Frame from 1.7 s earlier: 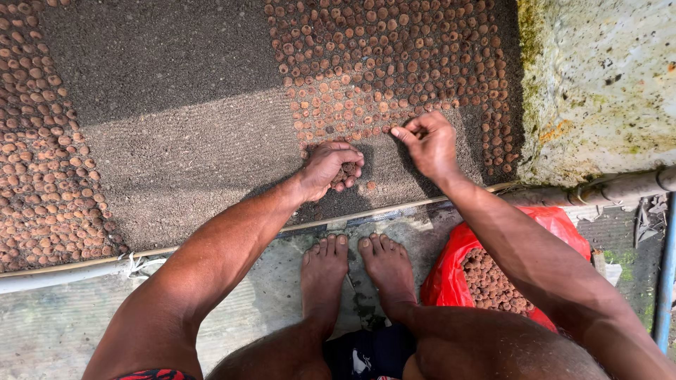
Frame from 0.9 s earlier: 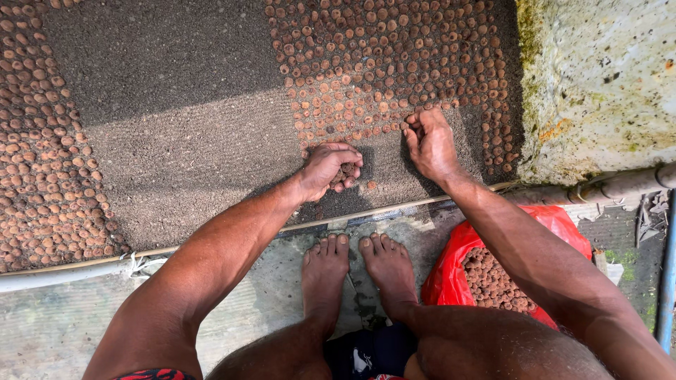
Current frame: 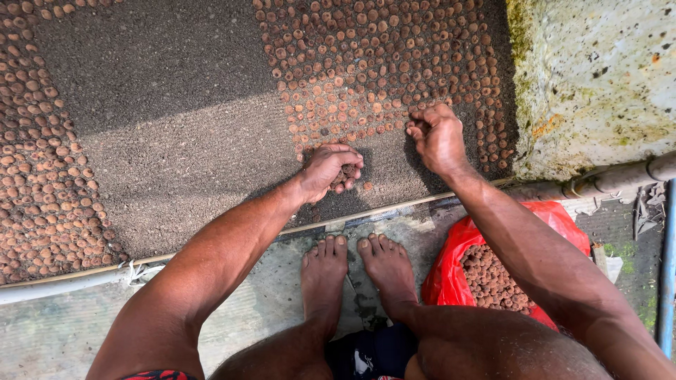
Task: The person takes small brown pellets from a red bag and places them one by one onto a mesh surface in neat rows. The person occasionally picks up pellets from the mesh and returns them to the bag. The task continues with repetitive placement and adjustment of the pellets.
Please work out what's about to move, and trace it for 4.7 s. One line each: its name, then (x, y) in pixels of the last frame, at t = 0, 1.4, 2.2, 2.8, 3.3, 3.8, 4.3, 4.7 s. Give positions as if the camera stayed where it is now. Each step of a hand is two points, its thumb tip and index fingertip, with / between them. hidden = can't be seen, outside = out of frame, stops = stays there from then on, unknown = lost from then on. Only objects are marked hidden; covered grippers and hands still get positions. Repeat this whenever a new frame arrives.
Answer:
handful of brown pellets: (345, 174) (354, 171) (357, 170) (357, 170) (358, 164) (361, 158) (369, 161) (375, 156)
left hand: (359, 158)/(358, 166) (368, 156)/(368, 164) (371, 155)/(370, 162) (371, 155)/(371, 163) (373, 147)/(373, 153) (365, 135)/(381, 148) (380, 145)/(389, 148) (383, 138)/(395, 147)
right hand: (413, 125)/(415, 123) (420, 119)/(424, 113) (439, 123)/(436, 110) (435, 112)/(434, 117) (381, 189)/(382, 179) (372, 198)/(369, 187) (449, 118)/(448, 113) (447, 117)/(446, 116)

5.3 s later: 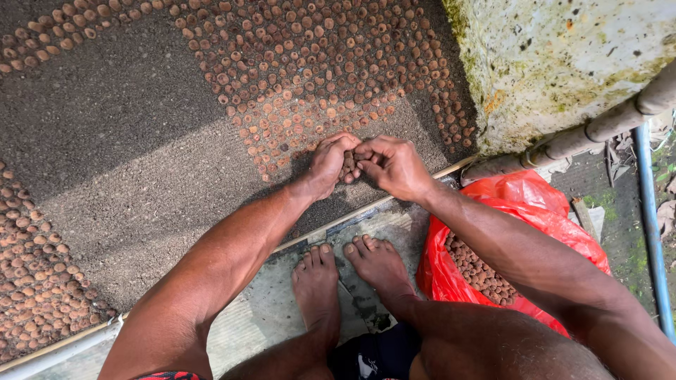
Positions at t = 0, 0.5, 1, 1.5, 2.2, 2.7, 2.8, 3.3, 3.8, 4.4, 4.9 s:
handful of brown pellets: (351, 164) (353, 162) (348, 165) (355, 166) (357, 169) (354, 168) (353, 168) (348, 178) (336, 189) (275, 222) (265, 214)
few brown pellets: (362, 157) (413, 108) (422, 111) (419, 114) (429, 115) hidden hidden hidden hidden hidden hidden
left hand: (351, 143)/(360, 149) (358, 143)/(366, 149) (352, 147)/(362, 152) (364, 141)/(373, 151) (370, 154)/(373, 162) (366, 152)/(370, 151) (367, 150)/(370, 153) (355, 160)/(363, 166) (344, 169)/(345, 171) (277, 196)/(280, 205) (263, 197)/(270, 197)
right hand: (364, 164)/(358, 155) (405, 107)/(408, 102) (418, 106)/(417, 101) (413, 109)/(414, 106) (422, 113)/(415, 111) (422, 113)/(420, 98) (391, 143)/(389, 134) (413, 116)/(405, 120) (422, 100)/(418, 91) (292, 189)/(285, 181) (276, 184)/(281, 179)

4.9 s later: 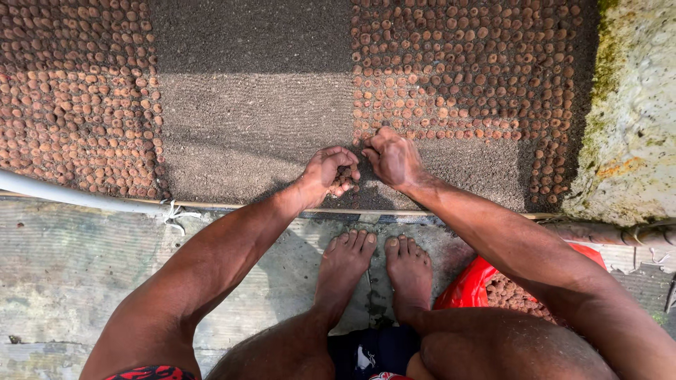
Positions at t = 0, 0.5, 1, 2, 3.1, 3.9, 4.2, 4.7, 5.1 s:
handful of brown pellets: (343, 174) (347, 176) (354, 178) (360, 180) (366, 178) (368, 176) (375, 175) stops
left hand: (349, 158)/(355, 161) (355, 156)/(359, 164) (363, 153)/(363, 159) (366, 169)/(373, 169) (381, 156)/(375, 161) (377, 167)/(380, 163) (383, 163)/(383, 159) (380, 158)/(391, 164) (390, 163)/(395, 165)
right hand: (366, 152)/(372, 149) (375, 162)/(373, 153) (381, 156)/(374, 144) (387, 154)/(387, 151) (392, 152)/(387, 149) (401, 151)/(400, 147) (394, 179)/(390, 168) (410, 152)/(412, 147) (411, 150)/(410, 145)

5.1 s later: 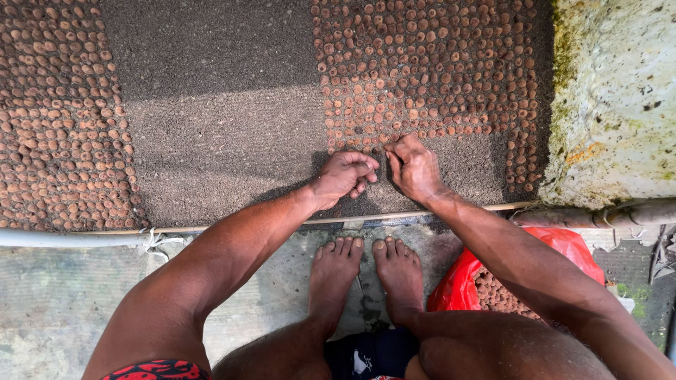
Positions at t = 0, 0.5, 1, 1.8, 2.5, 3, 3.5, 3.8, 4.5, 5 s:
small brown pellet: hidden (384, 168) (397, 150) hidden hidden hidden hidden hidden hidden hidden
small brown pellet: hidden hidden hidden hidden hidden hidden hidden hidden (407, 181) (426, 147)
left hand: (371, 166)/(376, 168) (381, 166)/(378, 168) (378, 167)/(375, 161) (379, 169)/(387, 165) (380, 165)/(389, 169) (393, 167)/(390, 170) (389, 172)/(392, 169) (393, 170)/(396, 170) (407, 180)/(398, 198) (400, 177)/(402, 180)
right hand: (391, 151)/(389, 147) (387, 169)/(384, 166) (397, 152)/(397, 150) (408, 152)/(406, 149) (413, 156)/(411, 154) (410, 149)/(411, 147) (420, 149)/(422, 143) (421, 149)/(422, 146) (409, 183)/(401, 176) (429, 149)/(430, 146)

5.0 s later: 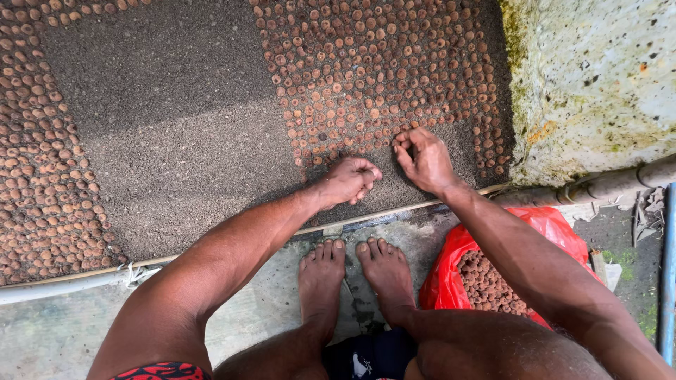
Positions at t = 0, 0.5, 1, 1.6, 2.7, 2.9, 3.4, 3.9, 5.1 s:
small brown pellet: hidden (384, 158) (406, 136) hidden hidden hidden hidden hidden hidden
small brown pellet: hidden hidden hidden hidden (393, 166) (421, 138) (421, 132) hidden hidden
left hand: (376, 176)/(378, 179) (386, 159)/(380, 164) (376, 156)/(382, 155) (387, 162)/(387, 158) (393, 155)/(393, 175) (389, 160)/(391, 162) (382, 166)/(390, 160) (386, 163)/(393, 155) (385, 160)/(391, 154)
right hand: (401, 144)/(401, 141) (390, 171)/(390, 157) (409, 137)/(410, 137) (399, 161)/(398, 157) (395, 172)/(396, 163) (425, 143)/(422, 137) (422, 137)/(424, 129) (426, 134)/(426, 131) (436, 130)/(433, 132)

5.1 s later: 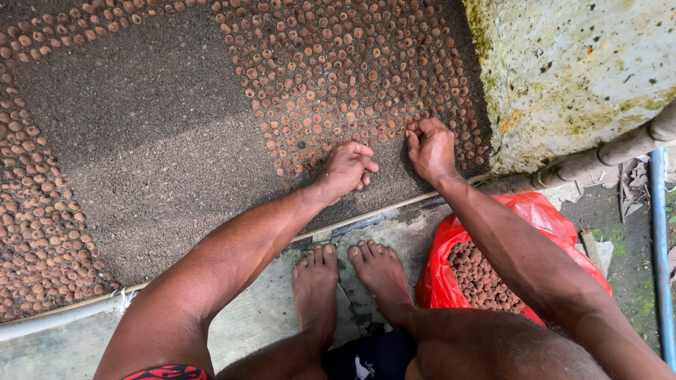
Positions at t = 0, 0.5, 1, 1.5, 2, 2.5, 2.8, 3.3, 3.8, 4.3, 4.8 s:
small brown pellet: hidden hidden hidden hidden hidden (385, 161) (432, 124) hidden hidden hidden hidden
left hand: (365, 161)/(370, 155) (373, 153)/(378, 155) (379, 155)/(376, 156) (384, 180)/(374, 180) (360, 197)/(359, 196) (387, 159)/(384, 167) (367, 170)/(376, 163) (386, 159)/(382, 163) (386, 143)/(384, 158) (383, 156)/(380, 155) (397, 151)/(392, 163)
right hand: (413, 128)/(410, 130) (397, 152)/(394, 146) (418, 127)/(418, 121) (424, 136)/(419, 133) (435, 123)/(431, 123) (388, 167)/(386, 159) (435, 124)/(433, 125) (425, 142)/(417, 140) (417, 149)/(414, 145) (447, 128)/(449, 125) (400, 163)/(399, 159)

